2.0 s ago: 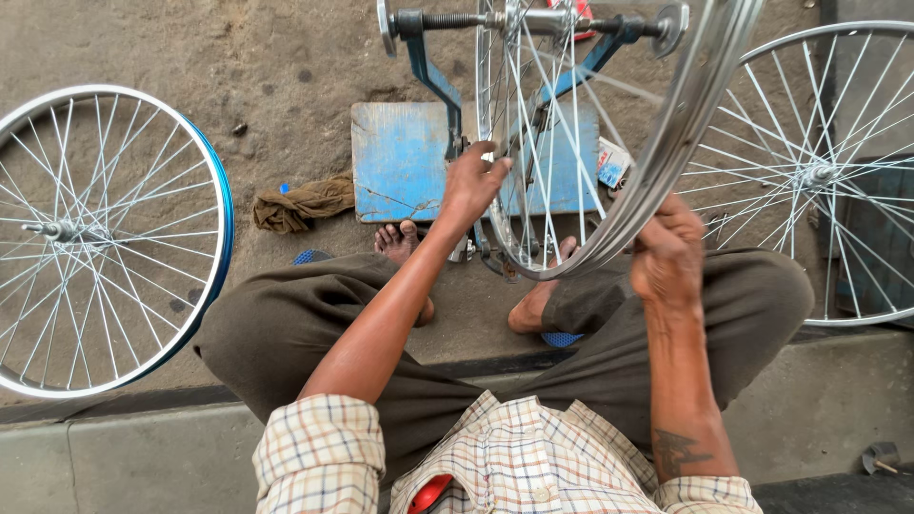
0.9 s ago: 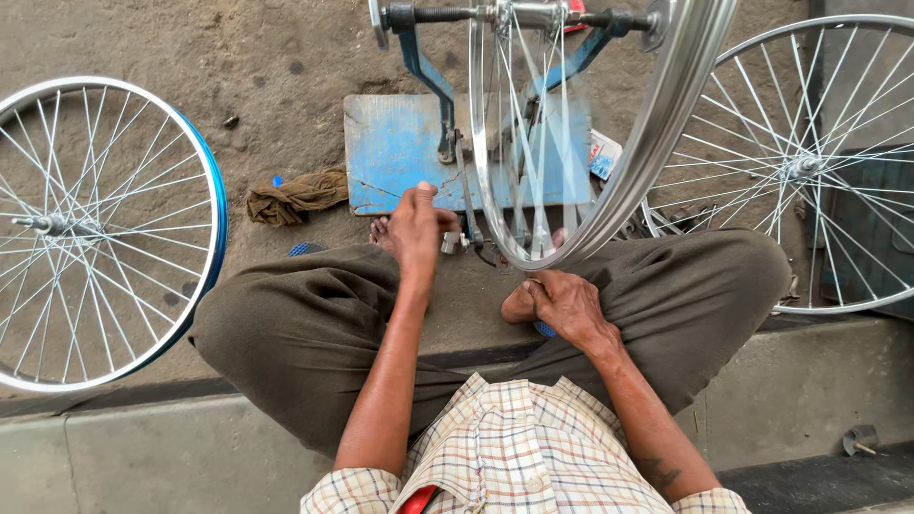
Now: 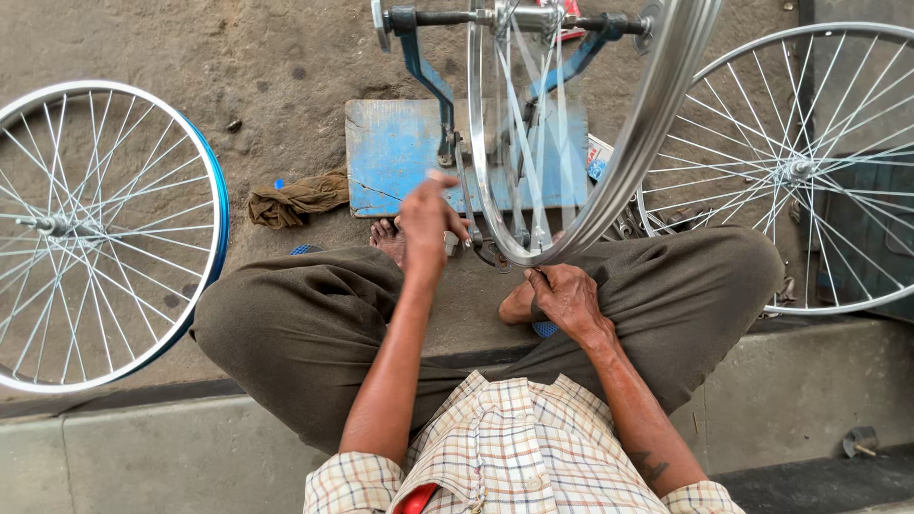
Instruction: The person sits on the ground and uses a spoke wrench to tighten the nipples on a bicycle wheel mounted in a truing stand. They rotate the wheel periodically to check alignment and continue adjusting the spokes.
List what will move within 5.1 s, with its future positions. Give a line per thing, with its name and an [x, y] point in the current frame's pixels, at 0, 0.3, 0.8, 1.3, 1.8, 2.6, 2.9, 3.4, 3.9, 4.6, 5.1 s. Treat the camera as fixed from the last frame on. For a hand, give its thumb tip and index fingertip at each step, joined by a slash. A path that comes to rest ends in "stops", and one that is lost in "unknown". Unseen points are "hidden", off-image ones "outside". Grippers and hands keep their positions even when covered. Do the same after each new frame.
left hand: [435, 182]/[454, 184] [449, 181]/[446, 188] [447, 175]/[462, 169] [493, 172]/[494, 144] [625, 179]/[598, 95] [433, 208]/[464, 208] [458, 136]/[477, 143] [501, 129]/[506, 147] [492, 129]/[493, 148] [481, 162]/[473, 185] [455, 127]/[465, 146]
right hand: [529, 272]/[536, 277] [532, 269]/[538, 271] [539, 267]/[538, 264] [585, 227]/[578, 222] [558, 212]/[553, 206] [545, 219]/[541, 218] [546, 218]/[547, 226] [550, 222]/[549, 216] [557, 217]/[552, 211] [565, 211]/[558, 203] [570, 209]/[565, 199]

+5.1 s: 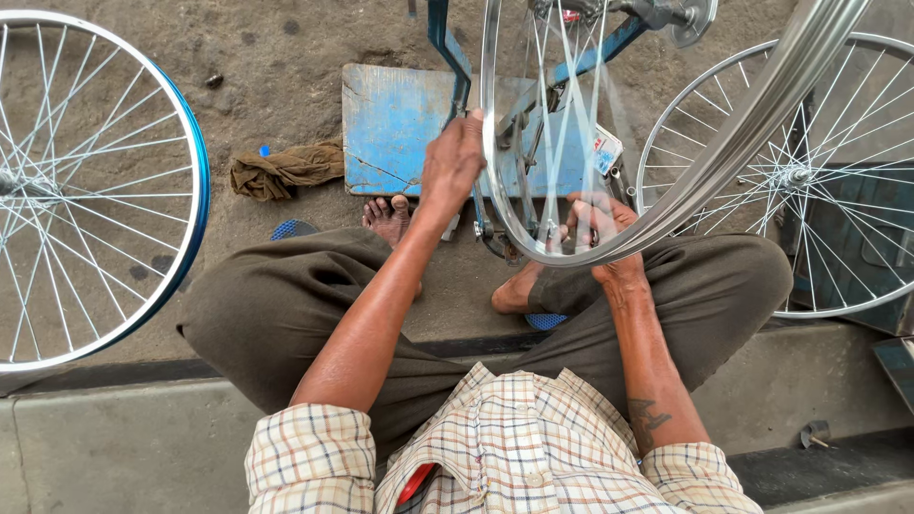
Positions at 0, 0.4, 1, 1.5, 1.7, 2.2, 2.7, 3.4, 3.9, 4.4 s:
small round metal spoke wrench: hidden hidden hidden [559, 230] [556, 229] [576, 211] [569, 210] [705, 230] [620, 237] [572, 241]
left hand: [475, 113]/[480, 133] [502, 142]/[490, 190] [509, 166]/[487, 208] [556, 155]/[536, 151] [559, 156]/[534, 150] [557, 137]/[535, 137] [553, 160]/[515, 131] [518, 124]/[517, 142] [499, 118]/[502, 144] [492, 116]/[497, 136]
right hand: [585, 209]/[579, 198] [582, 210]/[577, 202] [575, 215]/[567, 206] [567, 216]/[559, 207] [567, 213]/[558, 207] [577, 218]/[578, 188] [572, 215]/[574, 189] [739, 195]/[697, 184] [545, 275]/[544, 259] [568, 241]/[563, 232]

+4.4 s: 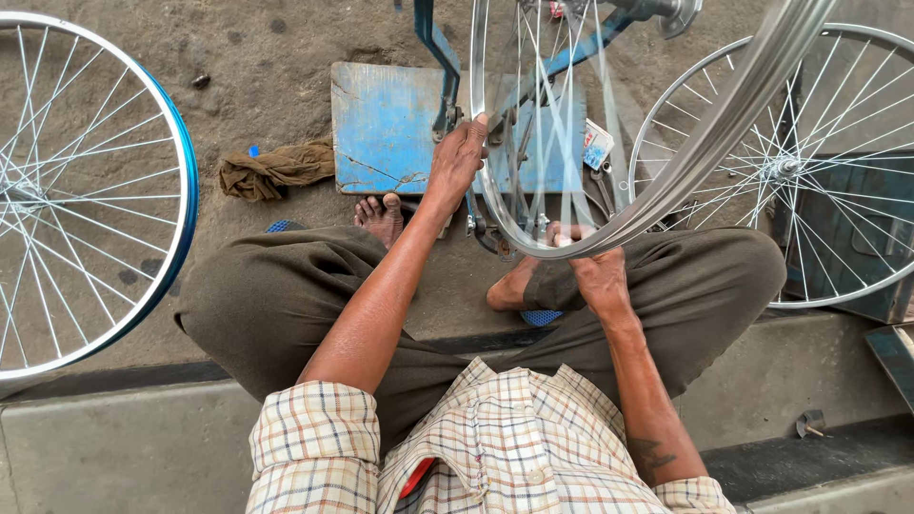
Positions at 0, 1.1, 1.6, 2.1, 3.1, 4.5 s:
silver spoked bicycle wheel: [617, 89] [607, 93] [599, 94] [593, 91] [614, 87] [620, 88]
small round metal spoke wrench: [563, 240] [550, 225] [550, 210] [541, 211] [538, 223] [543, 215]
left hand: [481, 117]/[486, 137] [511, 134]/[498, 135] [560, 173]/[532, 152] [560, 179]/[534, 162] [570, 174]/[544, 164] [537, 201]/[544, 169]
right hand: [559, 239]/[554, 231] [559, 220]/[554, 205] [556, 222]/[557, 193] [555, 220]/[548, 193] [556, 227]/[554, 207] [582, 208]/[566, 198]

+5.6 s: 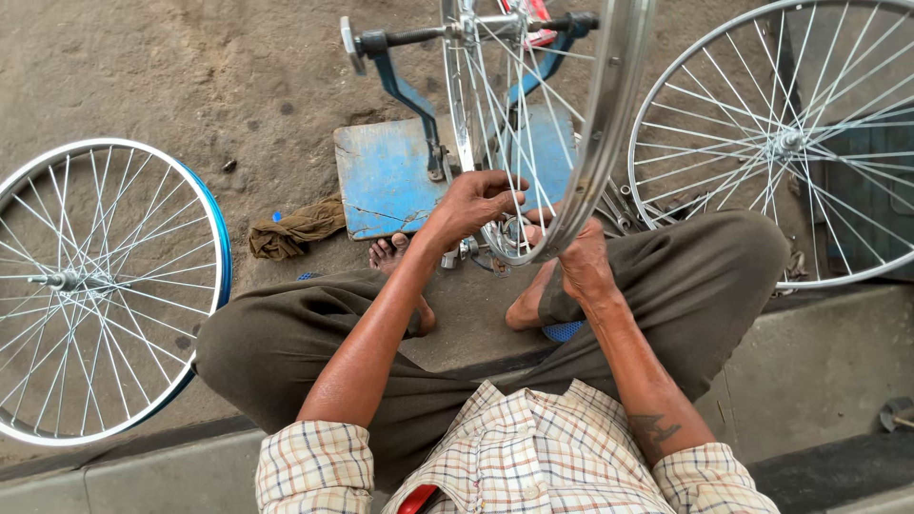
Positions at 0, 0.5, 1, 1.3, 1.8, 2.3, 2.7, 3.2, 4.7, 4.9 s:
silver spoked bicycle wheel: [540, 100] [525, 99] [517, 113] [546, 113] [561, 107] [570, 100] [558, 100] [567, 95] [559, 82] [558, 88]
small round metal spoke wrench: [514, 224] [516, 234] [514, 236] [512, 234] [507, 245] [504, 244] [505, 244] [516, 245] [515, 219] [515, 222]
left hand: [522, 196]/[523, 184] [518, 207]/[518, 207] [504, 220]/[497, 224] [514, 239]/[509, 226] [518, 231]/[499, 230] [515, 234]/[507, 227] [514, 234]/[496, 230] [521, 223]/[500, 231] [520, 190]/[501, 193] [522, 189]/[501, 198]
right hand: [531, 234]/[532, 217] [514, 234]/[518, 227] [514, 232]/[515, 225] [520, 232]/[517, 224] [522, 233]/[512, 227] [518, 238]/[512, 231] [520, 242]/[514, 228] [524, 232]/[514, 228] [519, 211]/[517, 203] [520, 217]/[521, 201]

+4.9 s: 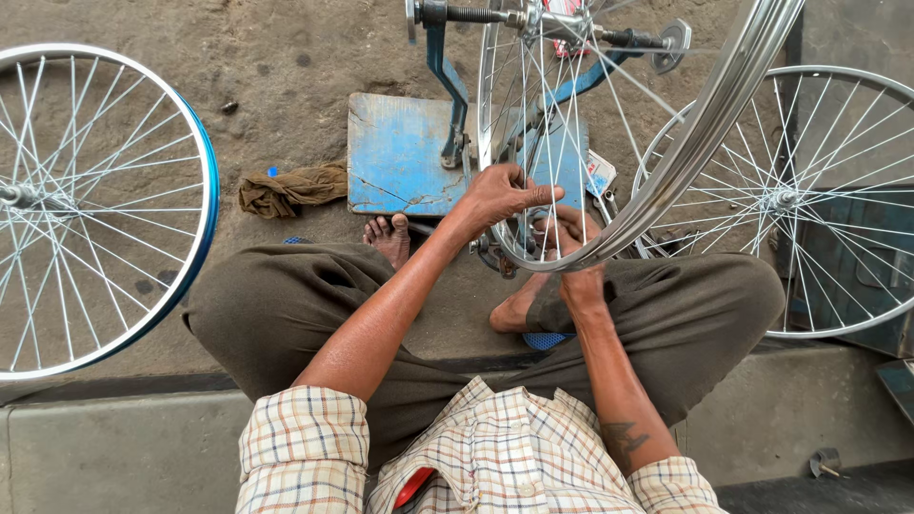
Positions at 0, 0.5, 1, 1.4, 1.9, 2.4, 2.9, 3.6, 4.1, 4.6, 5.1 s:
silver spoked bicycle wheel: [611, 103] [617, 104] [603, 109] [589, 109] [577, 109] [578, 106] [585, 104] [573, 115] [559, 122] [578, 133] [588, 120]
small round metal spoke wrench: [540, 228] [527, 225] [524, 224] [528, 218] [521, 219] [532, 226] [533, 231] [526, 224] stops
left hand: [556, 197]/[527, 201] [557, 192]/[526, 175] [551, 196]/[529, 172] [539, 180]/[528, 190] [545, 186]/[530, 179] [534, 190]/[527, 196] [534, 190]/[532, 200] [535, 199]/[536, 202] [521, 207]/[526, 200] [529, 215]/[540, 200] [525, 201]/[524, 199]
right hand: [548, 224]/[549, 208] [529, 230]/[528, 212] [522, 234]/[525, 218] [525, 234]/[531, 212] [529, 232]/[530, 208] [541, 226]/[538, 201] [557, 225]/[547, 205] [543, 211]/[533, 213] [540, 213]/[527, 201] [553, 209]/[535, 202] [542, 217]/[536, 205]

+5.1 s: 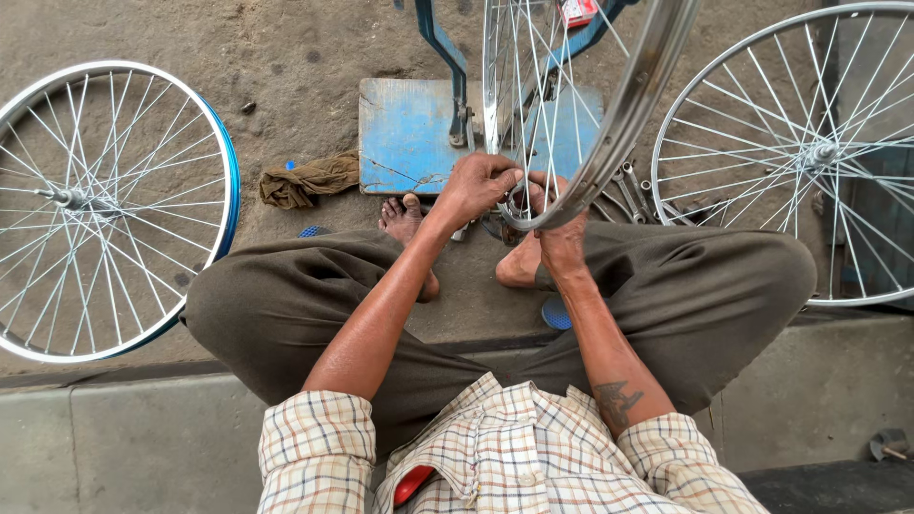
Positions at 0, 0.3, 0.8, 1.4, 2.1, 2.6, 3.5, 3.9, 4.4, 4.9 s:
silver spoked bicycle wheel: [574, 83] [580, 83] [578, 76] [568, 66] [527, 82] [489, 85] [589, 63] [583, 74] [559, 60] [559, 60]
small round metal spoke wrench: [520, 198] [522, 197] [522, 205] [528, 202] [515, 206] [507, 208] [575, 208] [608, 208] hidden hidden
left hand: [519, 175]/[519, 174] [520, 175]/[519, 168] [532, 179]/[526, 193] [523, 209]/[537, 191] [514, 204]/[510, 201] [501, 200]/[496, 188] [597, 169]/[565, 84] [544, 195]/[563, 155] [431, 178]/[450, 181] [465, 218]/[457, 212]
right hand: [533, 188]/[528, 177] [533, 185]/[532, 176] [522, 196]/[521, 186] [570, 192]/[563, 187] [527, 196]/[522, 190] [507, 205]/[505, 199] [540, 218]/[532, 206] [615, 192]/[604, 187] [561, 221]/[554, 212] [569, 236]/[562, 230]

